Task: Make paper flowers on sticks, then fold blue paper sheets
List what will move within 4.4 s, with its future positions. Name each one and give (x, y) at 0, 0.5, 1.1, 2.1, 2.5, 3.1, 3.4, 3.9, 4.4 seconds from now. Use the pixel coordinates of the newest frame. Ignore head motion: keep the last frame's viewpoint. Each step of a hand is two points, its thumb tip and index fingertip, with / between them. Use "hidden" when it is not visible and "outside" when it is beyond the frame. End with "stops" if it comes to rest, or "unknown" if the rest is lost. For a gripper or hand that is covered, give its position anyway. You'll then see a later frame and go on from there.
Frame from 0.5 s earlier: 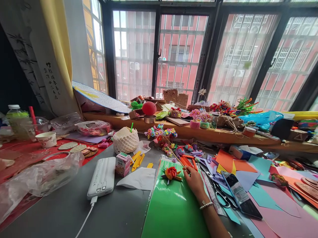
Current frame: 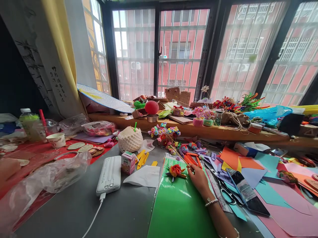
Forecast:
red-orange paper flower: (175, 172) (175, 172) (176, 171) (182, 161) (180, 167) (184, 172) (184, 171) (184, 172) (183, 177)
right hand: (189, 169)/(186, 169) (190, 167)/(188, 165) (194, 166)/(189, 162) (187, 163)/(186, 167) (182, 166)/(181, 173) (184, 166)/(182, 163) (185, 165)/(184, 162) (184, 165)/(186, 164) (183, 169)/(186, 169)

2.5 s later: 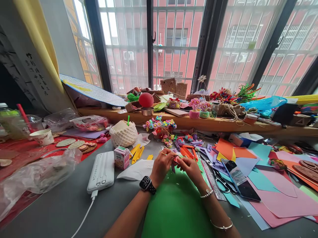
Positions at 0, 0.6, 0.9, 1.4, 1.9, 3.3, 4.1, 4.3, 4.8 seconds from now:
red-orange paper flower: (176, 161) (180, 166) (180, 165) (179, 165) (179, 170) (176, 177) stops
left hand: (173, 157)/(177, 155) (178, 158)/(179, 158) (180, 163)/(179, 158) (179, 164)/(178, 156) (179, 164)/(179, 161) (178, 168)/(174, 166) stops
right hand: (177, 159)/(177, 166) (180, 160)/(178, 157) (181, 159)/(180, 156) (180, 159)/(182, 157) (178, 163)/(182, 163) (176, 166)/(177, 166) stops

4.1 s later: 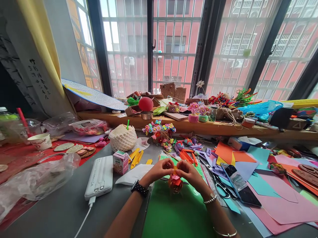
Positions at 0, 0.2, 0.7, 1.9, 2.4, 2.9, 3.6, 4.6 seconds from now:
red-orange paper flower: (175, 182) (176, 183) (175, 182) (175, 175) (177, 171) (176, 170) (175, 170) (175, 167)
left hand: (177, 171)/(173, 169) (176, 172)/(172, 170) (175, 172)/(173, 171) (175, 167)/(173, 164) (178, 168)/(177, 165) (177, 164)/(179, 166) (181, 168)/(178, 169) (181, 175)/(177, 164)
right hand: (175, 170)/(176, 170) (174, 171)/(176, 170) (175, 173)/(177, 171) (177, 168)/(178, 166) (180, 162)/(180, 159) (180, 163)/(180, 163) (179, 165)/(177, 164) (181, 163)/(179, 162)

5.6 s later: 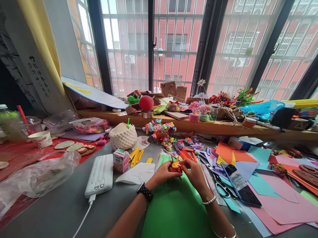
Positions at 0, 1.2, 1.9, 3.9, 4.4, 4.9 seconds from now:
red-orange paper flower: (175, 167) (173, 164) (172, 162) (167, 171) stops
thin wooden stick: hidden hidden (182, 163) (177, 159) (164, 158) (161, 166)
left hand: (183, 175)/(177, 168) (181, 168)/(179, 166) (178, 162)/(176, 161) unknown
right hand: (182, 165)/(179, 166) (187, 157)/(176, 159) (187, 162)/(187, 162) (192, 166)/(189, 167) (174, 169)/(169, 164) (175, 169)/(173, 170)

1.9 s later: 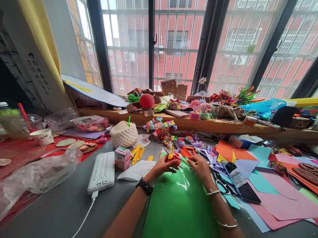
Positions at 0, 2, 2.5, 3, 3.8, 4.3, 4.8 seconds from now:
red-orange paper flower: (173, 159) (168, 168) (168, 168) (168, 168) (173, 163) stops
thin wooden stick: (183, 161) (178, 156) (165, 156) (162, 164) (165, 160) stops
right hand: (187, 160)/(187, 159) (192, 163)/(189, 164) (175, 166)/(170, 161) (176, 166)/(174, 167) (176, 166)/(178, 169) (179, 161)/(177, 168) (177, 167)/(178, 169)

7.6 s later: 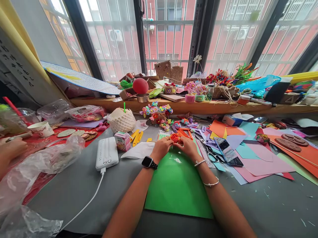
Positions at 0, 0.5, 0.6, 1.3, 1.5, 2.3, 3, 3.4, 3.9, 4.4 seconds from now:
thin wooden stick: hidden hidden hidden (163, 133) (159, 143) (156, 146) (158, 142) (157, 141) stops
left hand: (173, 144)/(174, 144) (171, 143)/(173, 145) (171, 143)/(173, 145) (154, 131)/(159, 128) (162, 130)/(166, 126) (165, 132)/(170, 127) (169, 135)/(171, 128) stops

